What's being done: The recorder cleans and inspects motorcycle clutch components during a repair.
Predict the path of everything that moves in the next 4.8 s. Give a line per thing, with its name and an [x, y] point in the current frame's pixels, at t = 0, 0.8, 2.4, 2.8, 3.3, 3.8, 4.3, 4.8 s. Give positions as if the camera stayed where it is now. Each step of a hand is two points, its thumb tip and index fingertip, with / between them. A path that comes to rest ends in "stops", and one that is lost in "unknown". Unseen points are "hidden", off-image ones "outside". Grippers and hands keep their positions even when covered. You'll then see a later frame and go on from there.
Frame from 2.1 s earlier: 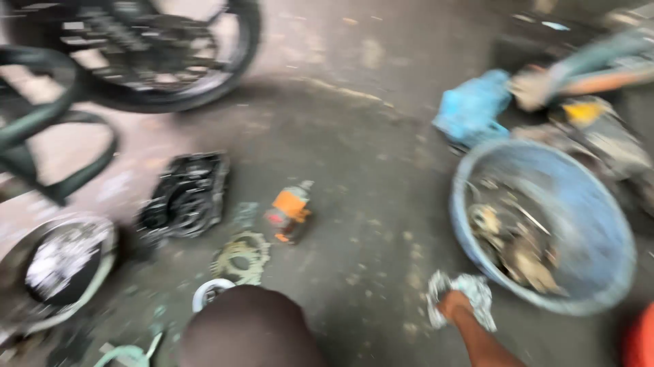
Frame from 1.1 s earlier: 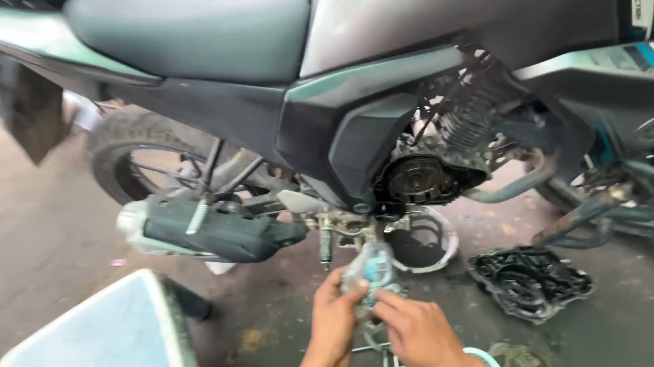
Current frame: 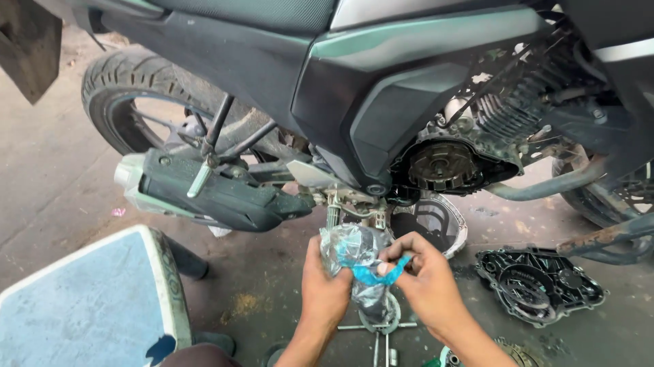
plastic bag of rags: [357, 263] [365, 336] hidden hidden hidden hidden hidden hidden
grey cloth: hidden [364, 296] [499, 318] [424, 322] [420, 288] [422, 305] [372, 307] [411, 282]
left hand: [348, 270]/[337, 235] [336, 298]/[352, 286] outside/[370, 364] [417, 333]/[412, 318] [408, 298]/[405, 284] [458, 362]/[473, 338] [419, 283]/[407, 244] [400, 291]/[412, 251]
right hand: [379, 270]/[387, 259] [389, 287]/[397, 280] [533, 293]/[542, 273] [438, 288]/[429, 277] [399, 322]/[396, 286] [405, 298]/[398, 280] [385, 295]/[392, 264] [415, 271]/[406, 258]

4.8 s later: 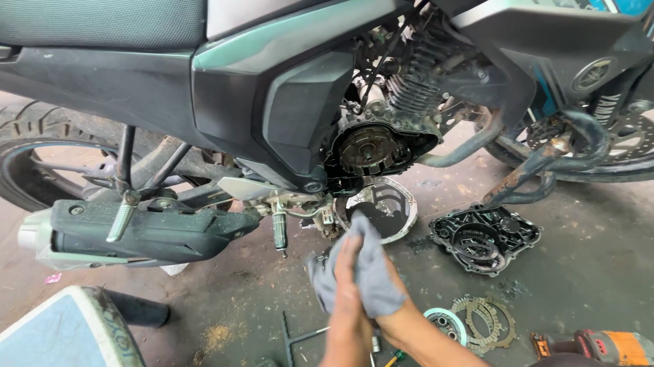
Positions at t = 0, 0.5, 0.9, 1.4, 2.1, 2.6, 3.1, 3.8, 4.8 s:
grey cloth: [360, 270] [361, 273] [387, 261] [376, 267] [324, 297] [311, 285] [350, 293] [336, 311] [316, 308]
left hand: [341, 284]/[352, 240] [361, 291]/[360, 244] [393, 308]/[385, 256] [407, 323]/[396, 281] [327, 295]/[330, 271] [313, 264]/[329, 249] [334, 267]/[351, 273] [341, 286]/[354, 272] [323, 288]/[330, 274]
right hand: [364, 258]/[357, 248] [377, 258]/[364, 248] [393, 246]/[377, 245] [388, 242]/[377, 243] [298, 338]/[300, 279] [342, 328]/[323, 283] [345, 341]/[338, 308] [355, 279]/[341, 255] [337, 342]/[292, 307]

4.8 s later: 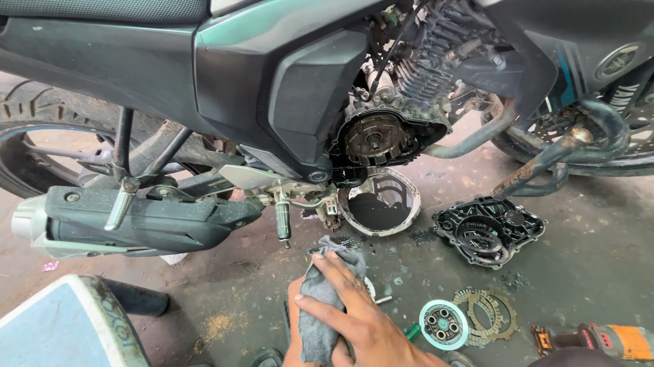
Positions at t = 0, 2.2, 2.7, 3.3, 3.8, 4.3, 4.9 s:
grey cloth: [325, 301] hidden hidden [373, 246] [334, 299] [349, 289] [305, 254]

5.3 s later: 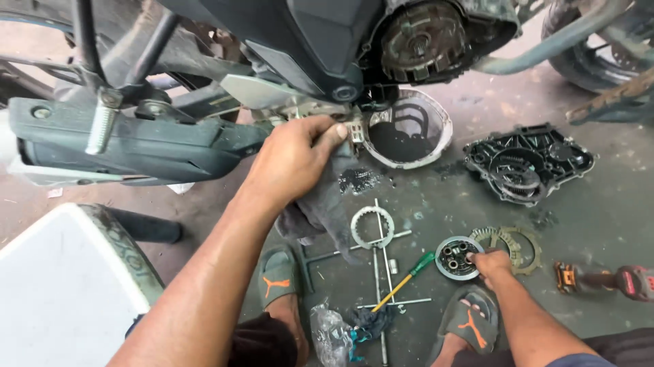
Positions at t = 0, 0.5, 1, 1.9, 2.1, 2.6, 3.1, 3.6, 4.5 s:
grey cloth: [319, 209] [313, 189] [322, 281] [343, 270] [344, 268] [344, 270] [344, 258] [352, 257] [327, 311]
round clutch pressure plate: [459, 258] [413, 181] hidden hidden hidden hidden [373, 151] [401, 163] [400, 268]
small metal washer: hidden hidden hidden hidden hidden hidden [399, 197] [397, 219] [394, 245]
left hand: [344, 127]/[337, 133] [330, 116]/[325, 119] [277, 183]/[326, 185] [341, 205]/[352, 188] [344, 205]/[355, 187] [345, 206]/[356, 189] [344, 199]/[353, 183] [349, 203]/[358, 189] [339, 245]/[329, 247]
right hand: [469, 253]/[480, 248] [433, 175]/[429, 165] [437, 162]/[415, 153] [422, 161]/[432, 122] [378, 198]/[384, 173] [392, 173]/[393, 162] [381, 196]/[371, 199] [369, 201]/[372, 188] [392, 250]/[372, 240]

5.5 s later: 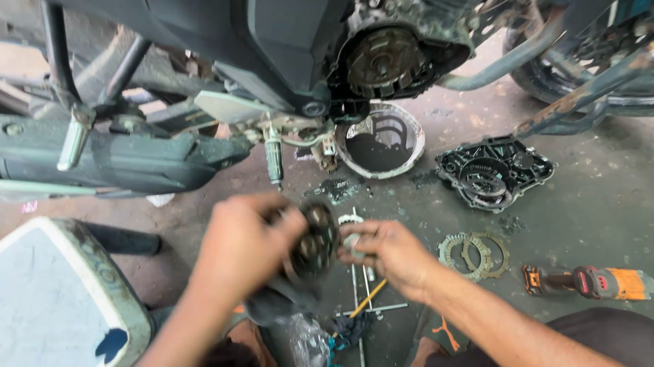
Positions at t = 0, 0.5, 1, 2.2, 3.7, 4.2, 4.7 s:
grey cloth: [281, 301] [193, 253] [73, 252] outside [293, 276] [268, 299] [265, 295]
round clutch pressure plate: [311, 243] [213, 177] [45, 160] outside [353, 205] [345, 222] [287, 212]
small metal washer: [353, 245] [369, 251] hidden hidden [409, 256] [398, 267] hidden
small clear plastic bag: [159, 200] [159, 200] [159, 200] [159, 200] [389, 269] [355, 280] [355, 280]
left hand: [298, 215]/[294, 211] [168, 155]/[180, 157] outside outside [324, 170]/[333, 170] [314, 187]/[324, 186] [228, 211]/[247, 203]
right hand: [352, 242]/[336, 234] [368, 251]/[357, 246] outside/[314, 351] [202, 199]/[187, 180] [416, 256]/[411, 249] [419, 251]/[415, 239] [278, 287]/[282, 260]

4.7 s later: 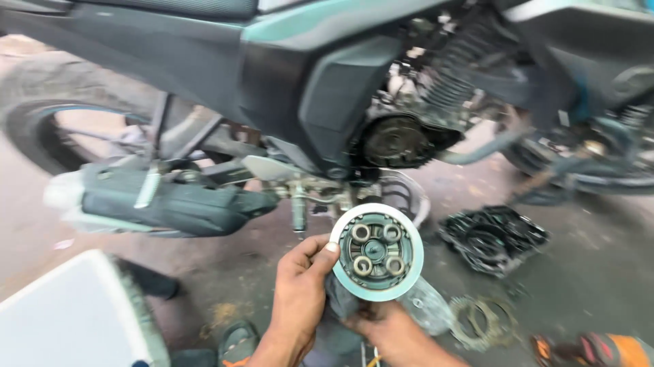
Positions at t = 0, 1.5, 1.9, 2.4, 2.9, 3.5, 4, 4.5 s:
grey cloth: [342, 324] [402, 218] [407, 306] [386, 303] [438, 276] [440, 299] [406, 305] [442, 280]
round clutch pressure plate: [376, 252] [391, 274] [358, 230] [392, 234] [374, 241] [385, 250] [369, 260] [361, 259]
left hand: [332, 245]/[343, 241] [367, 252]/[366, 241] [331, 226]/[333, 215] [358, 238]/[361, 226] [336, 228]/[345, 221] [361, 237]/[346, 226] [373, 248]/[347, 226] [326, 228]/[381, 231]
right hand: [347, 322]/[347, 299] [411, 251]/[392, 232] [399, 265]/[393, 247] [380, 265]/[372, 244] [435, 240]/[430, 226] [423, 251]/[414, 247] [403, 279]/[391, 264] [442, 248]/[432, 232]

